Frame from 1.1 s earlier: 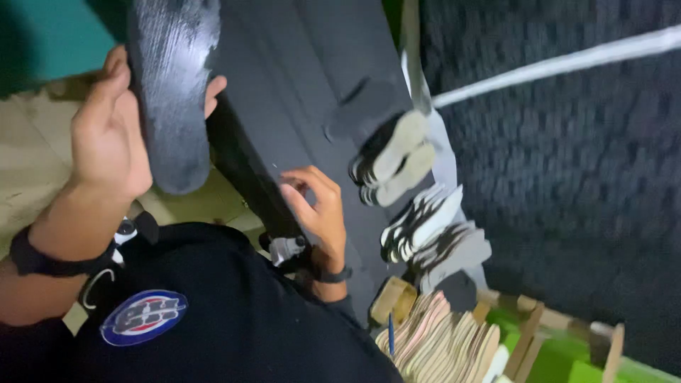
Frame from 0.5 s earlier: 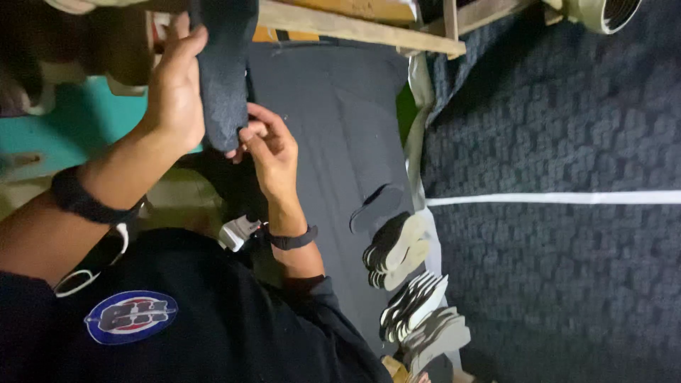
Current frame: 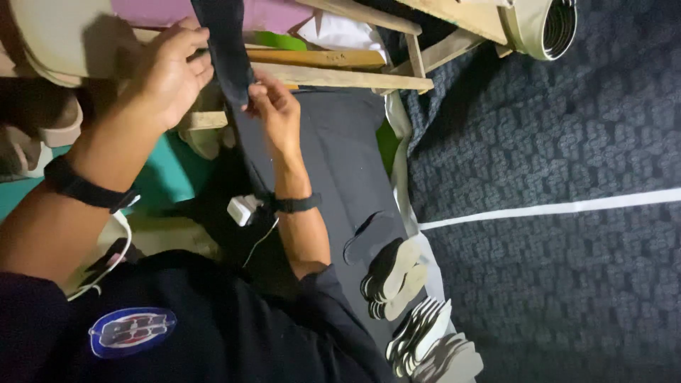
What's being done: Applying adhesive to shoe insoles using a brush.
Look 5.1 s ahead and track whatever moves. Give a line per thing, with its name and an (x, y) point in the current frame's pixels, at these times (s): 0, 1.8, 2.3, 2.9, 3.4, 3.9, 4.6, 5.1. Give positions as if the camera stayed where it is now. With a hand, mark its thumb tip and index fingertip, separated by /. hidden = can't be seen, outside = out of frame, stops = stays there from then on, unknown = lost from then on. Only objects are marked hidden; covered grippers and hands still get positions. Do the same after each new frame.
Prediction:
black insole: (368, 238) (368, 238) (368, 238) hidden hidden (379, 215) (371, 307) (394, 339)
right hand: (254, 87)/(253, 73) (379, 285)/(384, 276) (368, 223)/(373, 217) (351, 203)/(371, 199) (346, 200)/(359, 199) (351, 216)/(377, 216) (378, 347)/(401, 330) outside

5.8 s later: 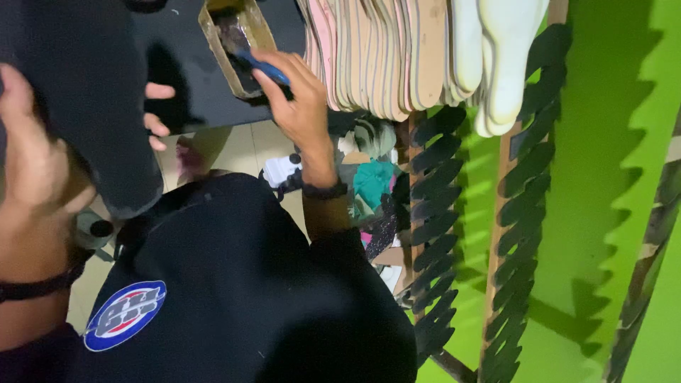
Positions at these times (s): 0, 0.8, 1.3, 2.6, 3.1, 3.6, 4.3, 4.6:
black insole: (90, 90) (166, 99) (131, 85) (145, 103) (139, 105) (142, 96) (192, 98) (192, 99)
blue-handled brush: (255, 62) (214, 96) (225, 120) (240, 100) (216, 147) (251, 140) (250, 119) (228, 190)
left hand: (21, 78)/(141, 74) (111, 74)/(196, 85) (39, 65)/(157, 76) (59, 74)/(185, 80) (60, 79)/(166, 77) (58, 63)/(179, 51) (128, 67)/(212, 77) (156, 84)/(221, 62)
right hand: (257, 77)/(257, 56) (225, 157)/(235, 133) (257, 170)/(258, 153) (259, 162)/(268, 134) (222, 191)/(234, 173) (276, 185)/(283, 168) (266, 170)/(281, 157) (250, 236)/(255, 218)

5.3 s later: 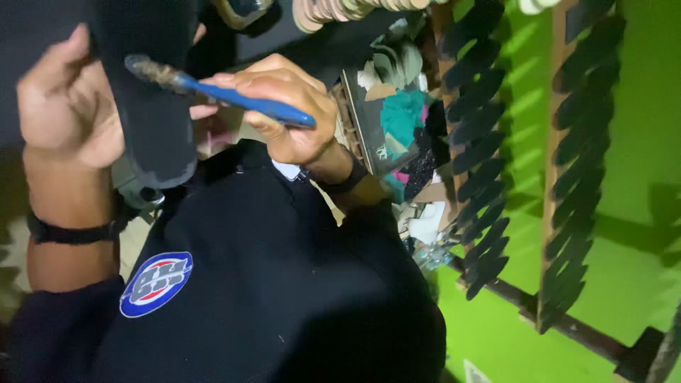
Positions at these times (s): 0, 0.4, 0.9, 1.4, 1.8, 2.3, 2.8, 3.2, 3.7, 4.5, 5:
black insole: (147, 59) (64, 56) outside outside outside outside outside outside outside outside outside
blue-handled brush: (218, 94) (125, 194) outside outside outside outside outside outside outside hidden hidden
left hand: (83, 29)/(151, 18) outside outside outside outside outside outside outside unknown
right hand: (247, 124)/(243, 91) (155, 223)/(147, 201) (25, 217)/(8, 197) outside outside outside outside outside outside unknown

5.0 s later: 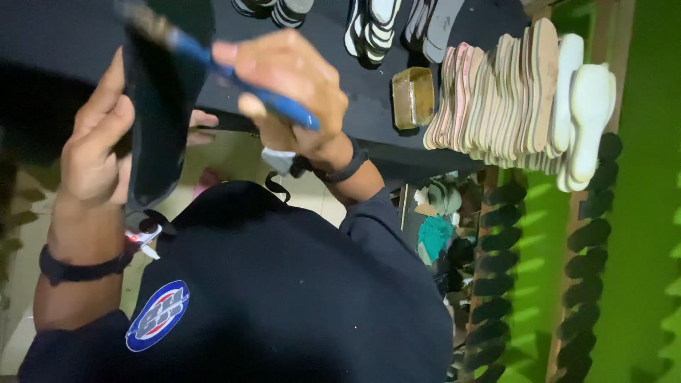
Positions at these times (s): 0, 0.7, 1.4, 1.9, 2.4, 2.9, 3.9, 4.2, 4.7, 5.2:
black insole: (165, 85) (169, 98) (213, 91) (209, 95) (346, 124) (422, 113) (307, 86) (204, 90) outside outside
blue-handled brush: (216, 66) (252, 94) (257, 160) (233, 183) (338, 159) (399, 183) (404, 148) (407, 138) stops
left hand: (128, 101)/(149, 45) (120, 100)/(148, 49) (177, 81)/(197, 41) (172, 70)/(197, 47) (331, 98)/(349, 94) (425, 91)/(426, 92) (304, 78)/(329, 59) (162, 92)/(160, 44) outside outside
right hand: (234, 110)/(242, 72) (273, 107)/(274, 81) (275, 169)/(271, 153) (248, 205)/(251, 184) (421, 181)/(419, 165) (495, 179)/(492, 170) (438, 155)/(451, 137) (405, 123)/(401, 119) (107, 175)/(72, 151) outside

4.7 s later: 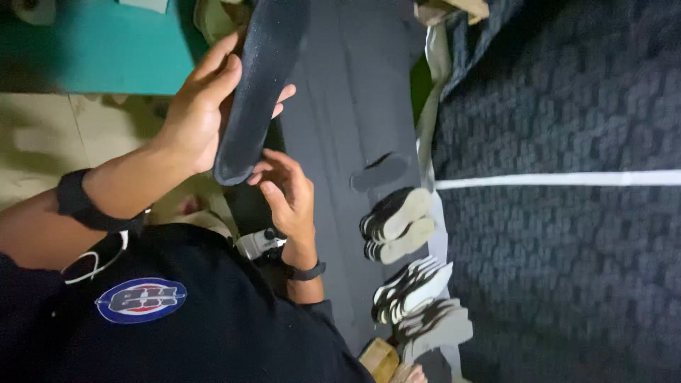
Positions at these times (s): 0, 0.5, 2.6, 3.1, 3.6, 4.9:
black insole: (263, 80) outside hidden hidden hidden hidden
black insole: (379, 172) (379, 172) (379, 172) (379, 172) (343, 97) (387, 244)
left hand: (236, 59)/(253, 27) outside unknown
right hand: (266, 179)/(270, 152) outside (352, 231)/(355, 230) (360, 281)/(364, 279) (378, 274)/(382, 271) (374, 285)/(384, 275)

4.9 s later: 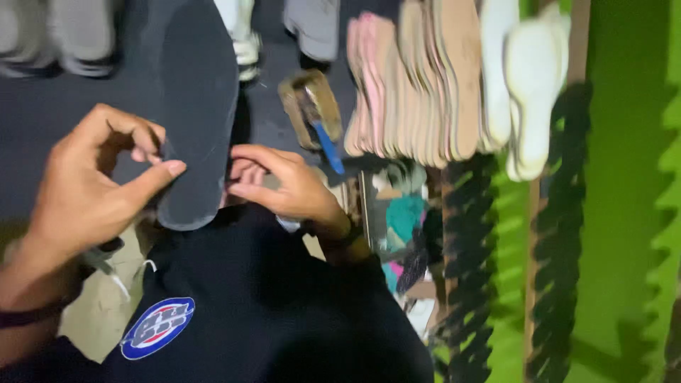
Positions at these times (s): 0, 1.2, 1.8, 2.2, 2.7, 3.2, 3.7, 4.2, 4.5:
black insole: (198, 106) (282, 140) (281, 145) (278, 146) (261, 147) (265, 153) (274, 151) (278, 153) (279, 157)
blue-handled brush: (322, 134) (322, 134) (363, 150) (326, 137) (282, 195) (296, 153) (321, 151) (297, 199) (293, 152)
left hand: (176, 164)/(145, 140) (270, 120)/(286, 108) (248, 122)/(287, 115) (254, 133)/(288, 121) (216, 136)/(264, 117) (230, 128)/(277, 127) (234, 119)/(283, 102) (246, 131)/(282, 103) (248, 130)/(292, 116)
right hand: (238, 181)/(233, 153) (335, 150)/(340, 135) (399, 169)/(397, 155) (366, 174)/(375, 154) (316, 219)/(325, 204) (316, 188)/(333, 177) (350, 187)/(361, 171) (328, 221)/(335, 206) (322, 197)/(334, 185)

